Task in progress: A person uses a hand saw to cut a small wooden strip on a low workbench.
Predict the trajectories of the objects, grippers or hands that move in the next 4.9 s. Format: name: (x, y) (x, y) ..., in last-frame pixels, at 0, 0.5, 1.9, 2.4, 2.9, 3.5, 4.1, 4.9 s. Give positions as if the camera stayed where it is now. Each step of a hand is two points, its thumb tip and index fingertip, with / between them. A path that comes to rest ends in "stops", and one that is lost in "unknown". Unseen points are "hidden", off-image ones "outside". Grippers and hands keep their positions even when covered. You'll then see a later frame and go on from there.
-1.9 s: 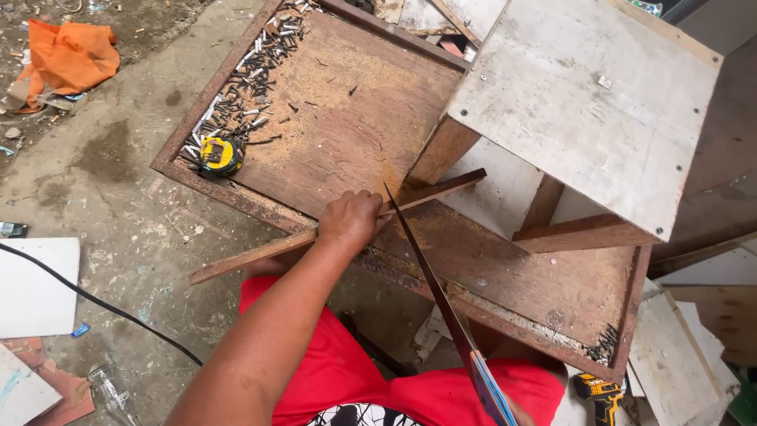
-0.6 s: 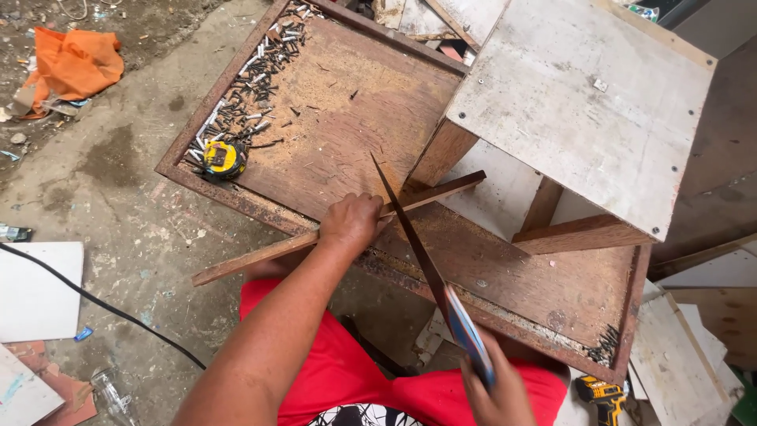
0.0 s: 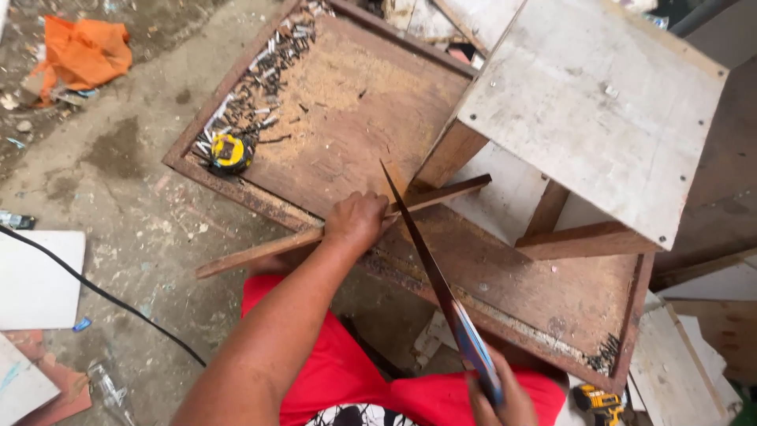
hand saw with blue handle: (444, 296) (461, 331) (425, 253) (453, 317) (411, 235) (413, 243) (448, 327) (452, 321)
right hand: (480, 375)/(480, 338) (478, 404)/(489, 365) (447, 333)/(450, 297) (477, 407)/(490, 372) (417, 322)/(433, 276) (421, 329)/(437, 277) outside/(487, 386) (458, 381)/(465, 339)

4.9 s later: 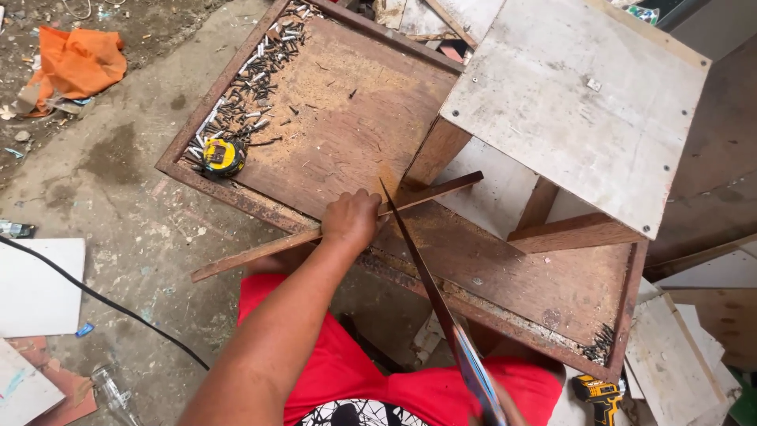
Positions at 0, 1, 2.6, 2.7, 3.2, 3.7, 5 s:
hand saw with blue handle: (446, 317) (437, 294) (408, 230) (405, 219) (414, 245) (442, 306) (424, 279)
left hand: (383, 220)/(374, 209) (380, 220)/(375, 210) (372, 219)/(374, 211) (376, 212)/(373, 209) (379, 220)/(377, 211) (381, 219)/(375, 212) (378, 240)/(371, 212)
right hand: (453, 376)/(459, 334) (464, 385)/(470, 341) (429, 304)/(432, 267) (429, 296)/(422, 249) (439, 323)/(439, 283) (474, 408)/(489, 360) (443, 355)/(457, 315)

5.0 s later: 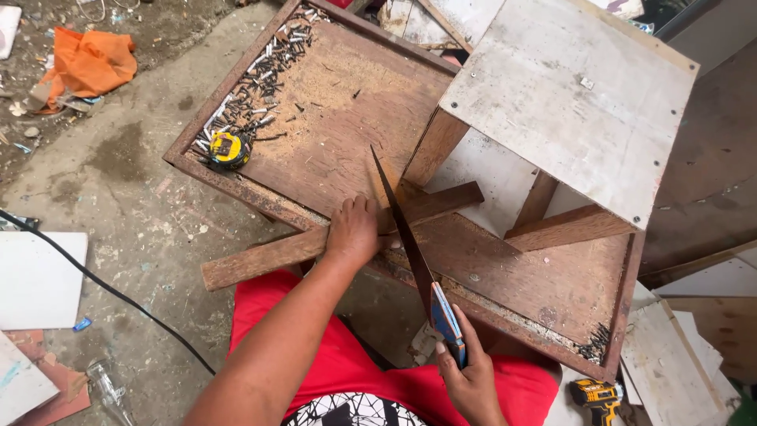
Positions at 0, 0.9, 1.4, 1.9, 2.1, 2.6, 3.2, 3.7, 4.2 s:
hand saw with blue handle: (421, 272) (428, 280) (418, 276) (420, 271) (400, 218) (451, 320) (429, 291) (430, 303) (426, 280)
long wooden strip: (307, 245) (290, 250) (306, 230) (308, 229) (306, 231) (305, 227) (311, 214) stops
left hand: (377, 236)/(371, 208) (378, 251)/(354, 203) (382, 201)/(367, 193) (381, 203)/(373, 200) (380, 202)/(369, 199) (396, 218)/(373, 203) (378, 211)/(375, 202) (382, 211)/(378, 199) (365, 204)/(374, 195)
right hand: (439, 346)/(454, 309) (452, 353)/(463, 316) (431, 353)/(443, 314) (433, 345)/(441, 305) (414, 282)/(418, 245) (474, 409)/(487, 380) (444, 379)/(456, 338) (450, 407)/(469, 360) (445, 372)/(456, 328)

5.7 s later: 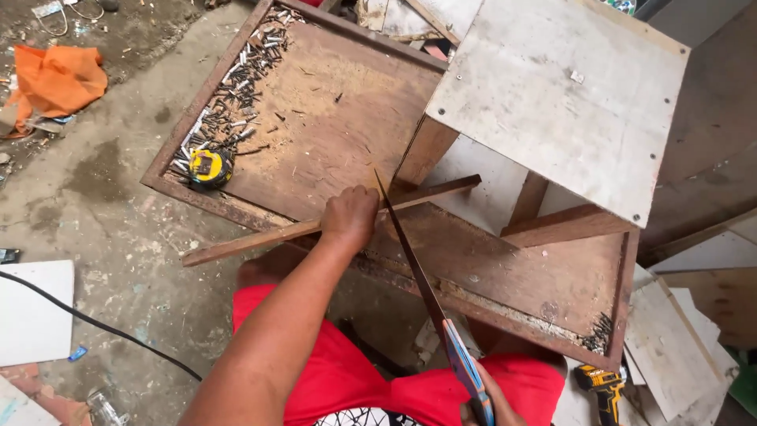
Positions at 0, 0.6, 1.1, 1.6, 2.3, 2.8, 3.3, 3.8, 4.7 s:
hand saw with blue handle: (435, 310) (432, 308) (386, 292) (352, 293) (395, 352) (409, 371) (379, 328) (337, 275) (417, 364)
long wooden strip: (303, 228) (303, 229) (275, 293) (243, 325) (252, 316) (252, 315) (254, 316) stops
left hand: (358, 224)/(368, 211) (360, 220)/(368, 214) (349, 253)/(345, 246) (338, 277)/(313, 279) (307, 279)/(313, 273) (309, 276)/(315, 271) (305, 278)/(312, 273) (297, 285)/(310, 279) (307, 273)/(314, 271)
right hand: (463, 418)/(477, 359) (474, 416)/(476, 367) (414, 373)/(418, 329) (393, 380)/(388, 335) outside/(432, 392) outside/(449, 417) (424, 424)/(421, 373) (382, 367)/(374, 319) outside/(456, 412)

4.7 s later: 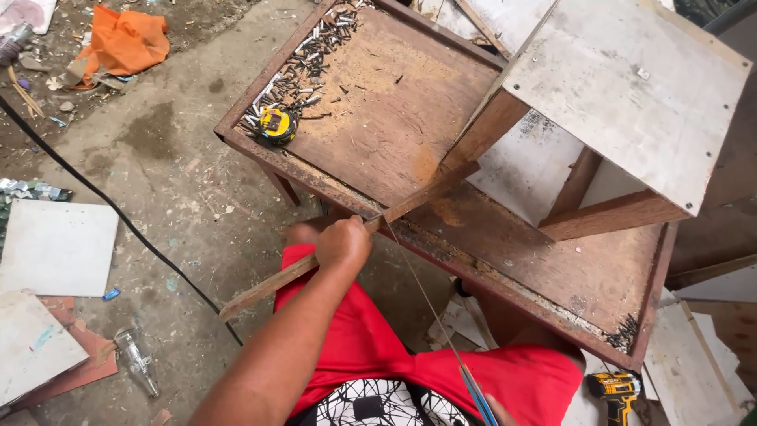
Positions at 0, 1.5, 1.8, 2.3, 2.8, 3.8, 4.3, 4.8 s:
hand saw with blue handle: (445, 333) (402, 258) (444, 334) (434, 317) (409, 273) (413, 269) (419, 274) (499, 292)
long wooden strip: (302, 267) (298, 264) (300, 268) (300, 264) (298, 269) (290, 275) (294, 270) (280, 267)
right hand: (477, 422)/(479, 381) (439, 353)/(436, 304) (464, 390)/(463, 340) (468, 406)/(469, 363) (447, 366)/(444, 315) (450, 381)/(451, 331) (462, 371)/(456, 319) (536, 421)/(545, 365)

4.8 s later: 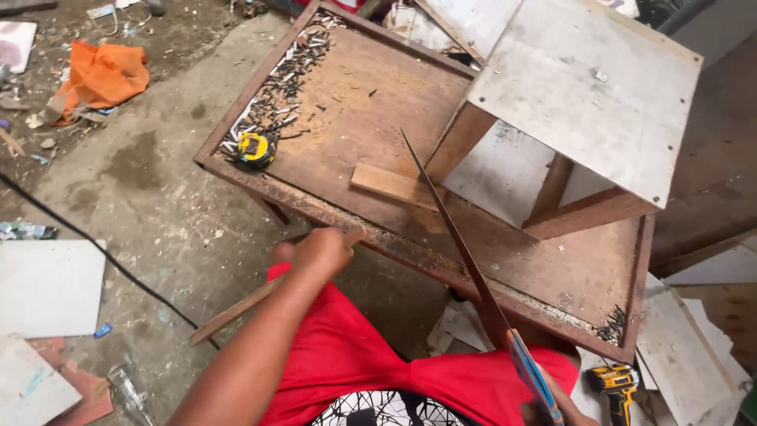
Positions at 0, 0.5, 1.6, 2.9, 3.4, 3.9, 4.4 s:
hand saw with blue handle: (487, 296) (516, 282) (649, 415) (586, 258) stops
long wooden strip: (270, 288) (297, 160) stops
short wooden block: (396, 187) (396, 187) (434, 237) (506, 208) stops
left hand: (346, 252)/(336, 249) (382, 153)/(375, 117) (424, 224)/(440, 242) (486, 196)/(492, 199) (481, 202)/(494, 194) (483, 196)/(495, 195) (472, 198)/(495, 192)
right hand: (532, 422)/(537, 365) (523, 366)/(539, 335) outside (574, 292)/(597, 283) stops

